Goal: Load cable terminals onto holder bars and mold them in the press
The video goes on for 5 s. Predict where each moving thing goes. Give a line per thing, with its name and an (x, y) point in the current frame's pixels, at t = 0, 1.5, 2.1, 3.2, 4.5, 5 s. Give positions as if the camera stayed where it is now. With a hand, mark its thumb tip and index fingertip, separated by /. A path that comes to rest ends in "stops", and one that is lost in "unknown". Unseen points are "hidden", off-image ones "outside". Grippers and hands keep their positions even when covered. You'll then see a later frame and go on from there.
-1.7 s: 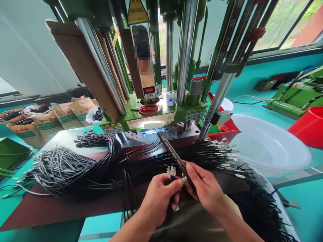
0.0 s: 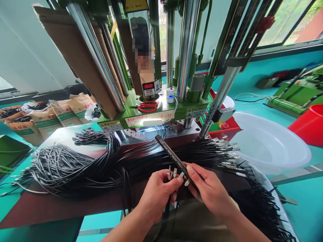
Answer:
metal holder bar: (175, 159) (172, 164) (171, 167) (174, 169) (177, 173) (176, 175)
left hand: (185, 177)/(179, 184) (179, 176)/(177, 183) (179, 177)/(175, 183) (176, 177)/(173, 181) (170, 176)/(168, 180) (171, 176)/(168, 179)
right hand: (187, 169)/(177, 165) (186, 173)/(175, 170) (183, 176)/(173, 172) (189, 179)/(178, 174) (191, 179)/(180, 176) (190, 181)/(178, 178)

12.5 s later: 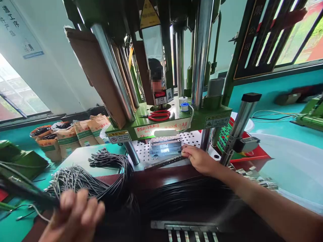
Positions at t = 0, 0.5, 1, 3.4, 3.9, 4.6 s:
black cable bunch with metal terminals: (192, 237) (192, 237) (192, 237) (170, 165) stops
metal holder bar: (167, 162) (161, 169) stops
black cable bunch with molded ends: hidden (118, 163) (124, 164) (111, 161) stops
right hand: (185, 153)/(184, 159) (178, 163)/(179, 166) (192, 178)/(187, 176) (171, 144)/(168, 143) (169, 145)/(166, 144) (176, 142)/(175, 140)

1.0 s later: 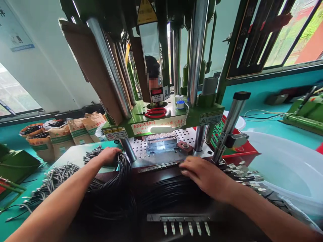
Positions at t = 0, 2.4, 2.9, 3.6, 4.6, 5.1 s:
black cable bunch with metal terminals: (186, 231) (166, 162) stops
black cable bunch with molded ends: (120, 161) (108, 159) stops
left hand: (114, 158)/(121, 153) (154, 145)/(158, 139) (153, 150)/(160, 139) (153, 149)/(162, 138) (157, 150)/(172, 136) (159, 152)/(171, 137)
right hand: (187, 173)/(182, 171) (167, 141)/(164, 140) (165, 142)/(162, 142) (172, 140)/(171, 138) stops

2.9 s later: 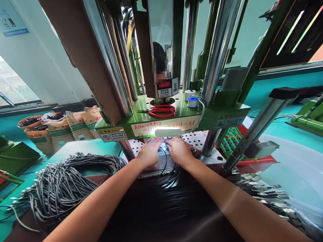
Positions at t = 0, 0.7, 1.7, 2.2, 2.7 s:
left hand: (155, 152)/(163, 140) (155, 151)/(165, 139) (159, 152)/(177, 137) (162, 154)/(176, 138) (157, 159)/(162, 140)
right hand: (169, 144)/(165, 143) (177, 142)/(175, 139) (179, 141)/(175, 139) (178, 143)/(174, 140) (168, 146)/(167, 138)

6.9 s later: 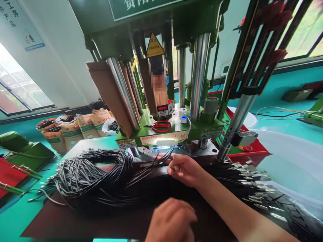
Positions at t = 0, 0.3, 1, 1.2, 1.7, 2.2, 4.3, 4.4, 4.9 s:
black cable bunch with metal terminals: hidden hidden hidden hidden (151, 185) (151, 184) (223, 238) (215, 225) (203, 219)
left hand: (183, 210)/(194, 211) (160, 185)/(163, 174) (138, 202)/(144, 194) (141, 196)/(139, 196) (141, 193)/(142, 190) (140, 186)/(141, 187) outside outside/(232, 236) (211, 217)/(211, 210)
right hand: (172, 166)/(163, 157) (169, 166)/(164, 162) (171, 209)/(158, 177) (165, 207)/(157, 186) (161, 188)/(159, 187) (162, 192)/(163, 187) (222, 219)/(207, 198) (210, 184)/(198, 174) (202, 182)/(192, 181)

